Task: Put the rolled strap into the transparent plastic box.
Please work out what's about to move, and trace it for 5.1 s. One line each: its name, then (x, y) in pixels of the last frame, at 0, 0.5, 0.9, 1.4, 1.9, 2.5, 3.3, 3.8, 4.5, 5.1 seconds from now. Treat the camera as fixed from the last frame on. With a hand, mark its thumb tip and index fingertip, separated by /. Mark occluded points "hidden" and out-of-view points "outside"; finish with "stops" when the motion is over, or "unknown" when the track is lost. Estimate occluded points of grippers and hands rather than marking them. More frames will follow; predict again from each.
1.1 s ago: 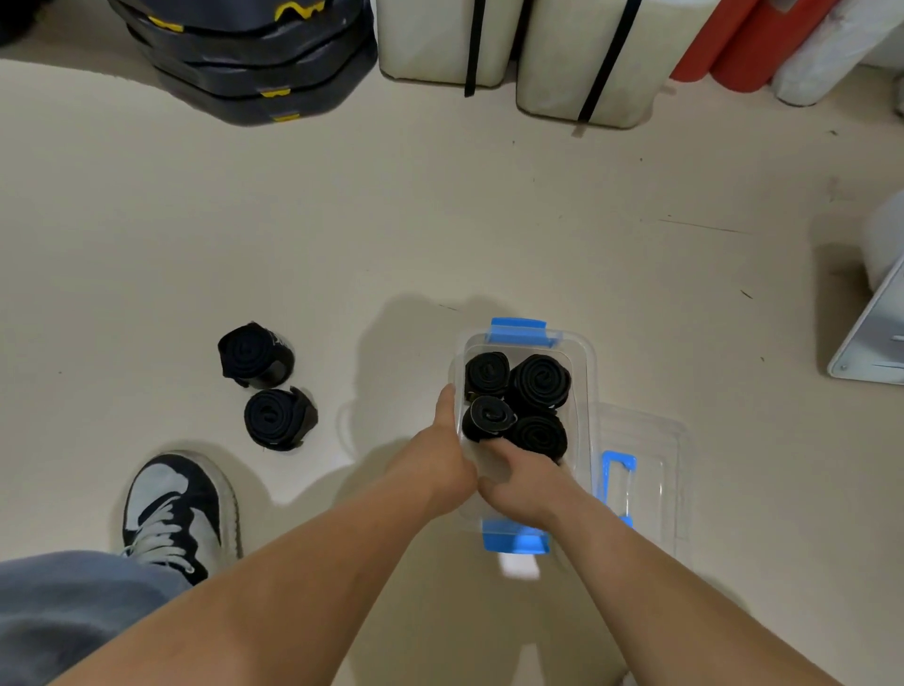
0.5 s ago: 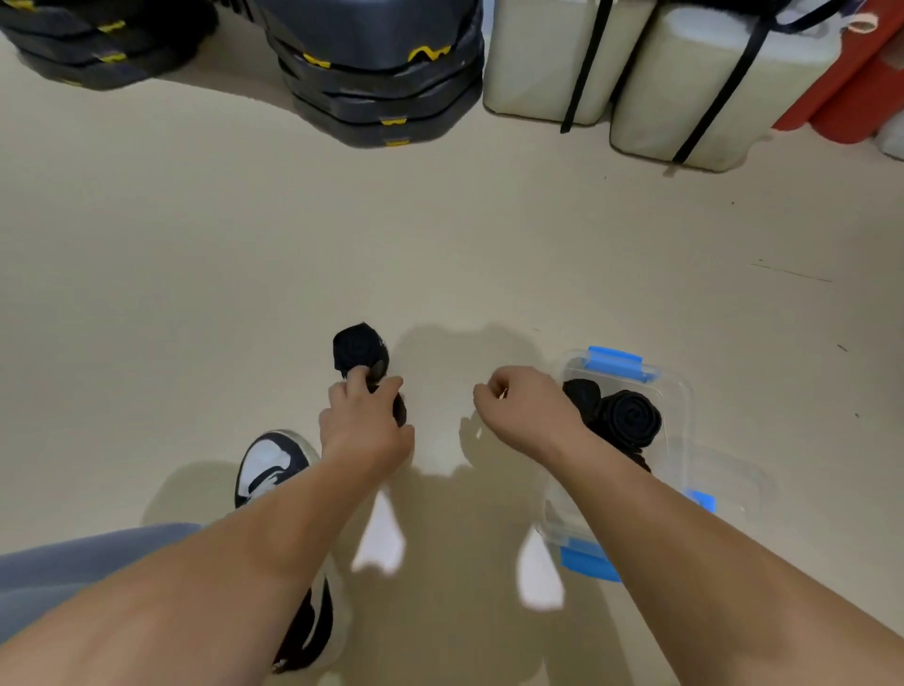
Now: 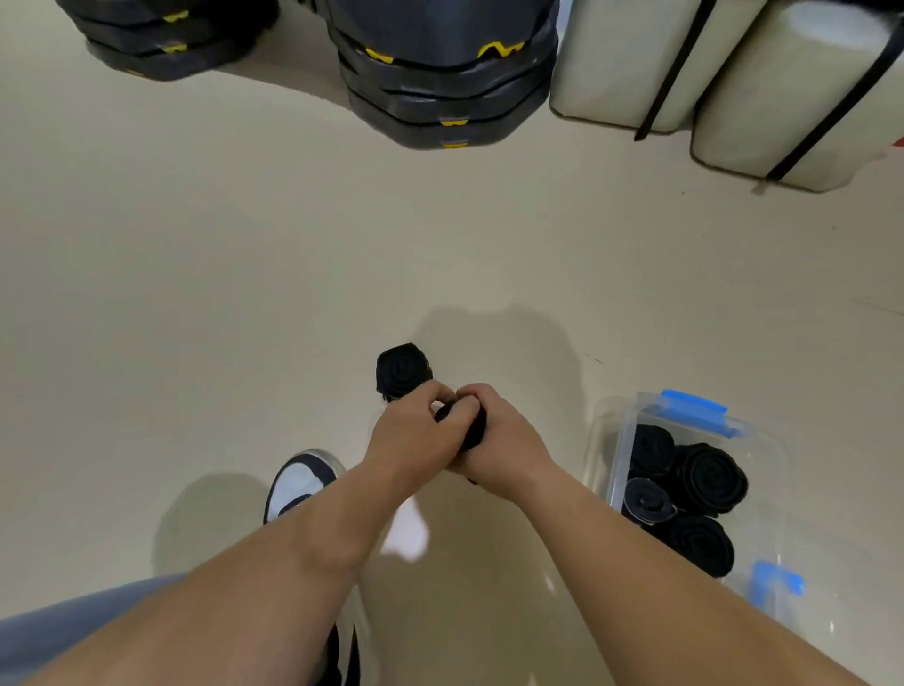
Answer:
rolled black strap: (465, 423) (530, 423) (698, 536) (747, 637) (731, 635) (730, 635) (748, 633) (733, 611) hidden hidden
rolled black strap: (404, 371) (419, 399) (546, 431) (655, 596) (638, 597) hidden hidden (618, 549) (618, 549) hidden
transparent lid with blue handle: (784, 601) (784, 601) (784, 601) (784, 601) (784, 601) (784, 601) (784, 601) (796, 615) (796, 612) (847, 578)
left hand: (465, 396)/(460, 407) (431, 416)/(418, 381) (560, 423)/(536, 407) (722, 587)/(686, 560) (692, 606)/(679, 549) (659, 595)/(664, 542) (694, 569)/(682, 550) (738, 615)/(731, 621) (719, 627)/(719, 591) (769, 561)/(739, 589)
right hand: (435, 455)/(448, 403) (502, 434)/(526, 396) (660, 548)/(663, 483) (714, 597)/(704, 586) (699, 596)/(715, 561) (721, 597)/(716, 587) (732, 572)/(739, 575) (763, 633)/(767, 642) (800, 638)/(808, 672) outside

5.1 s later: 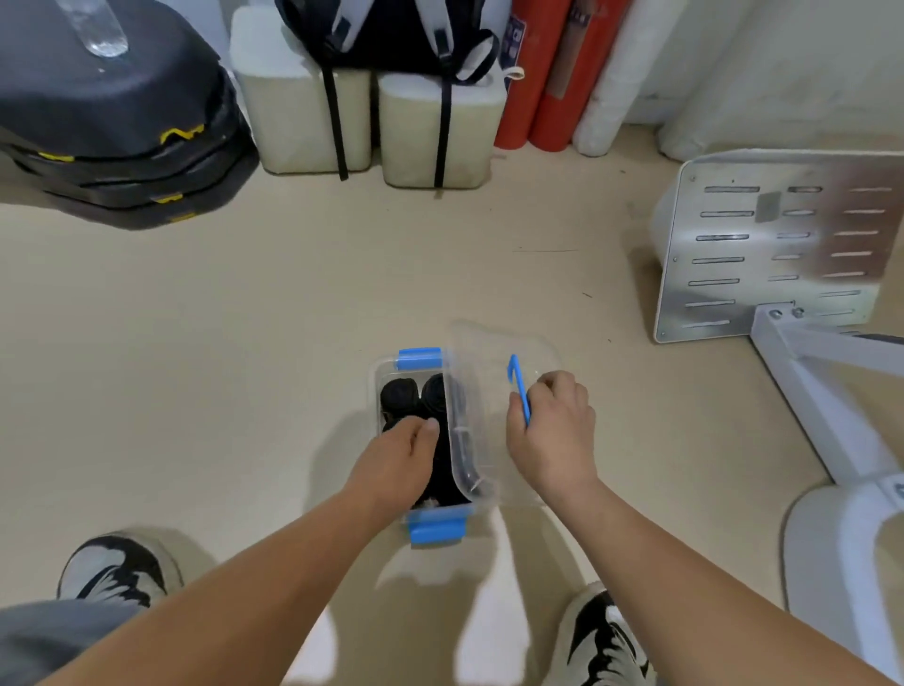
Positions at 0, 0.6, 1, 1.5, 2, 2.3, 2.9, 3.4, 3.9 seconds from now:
transparent plastic box with blue latches: (428, 440) (428, 440) (428, 440) (391, 449) (399, 449) (396, 451) (471, 412) (517, 389) (538, 337)
transparent lid with blue handle: (506, 413) (430, 422) (424, 435) (385, 439) (390, 438) (387, 439) (470, 399) (519, 377) (541, 326)
left hand: (434, 419)/(434, 447) (387, 455)/(367, 421) (382, 477)/(352, 447) (314, 442)/(294, 424) (325, 461)/(318, 488) (324, 461)/(317, 488) (430, 445)/(442, 477) (470, 420)/(461, 426) (509, 367)/(496, 373)
right hand: (522, 401)/(530, 420) (417, 431)/(428, 428) (406, 463)/(419, 449) (404, 402)/(420, 411) (417, 405)/(452, 383) (417, 401)/(448, 378) (480, 434)/(489, 459) (519, 436)/(509, 445) (544, 385)/(539, 388)

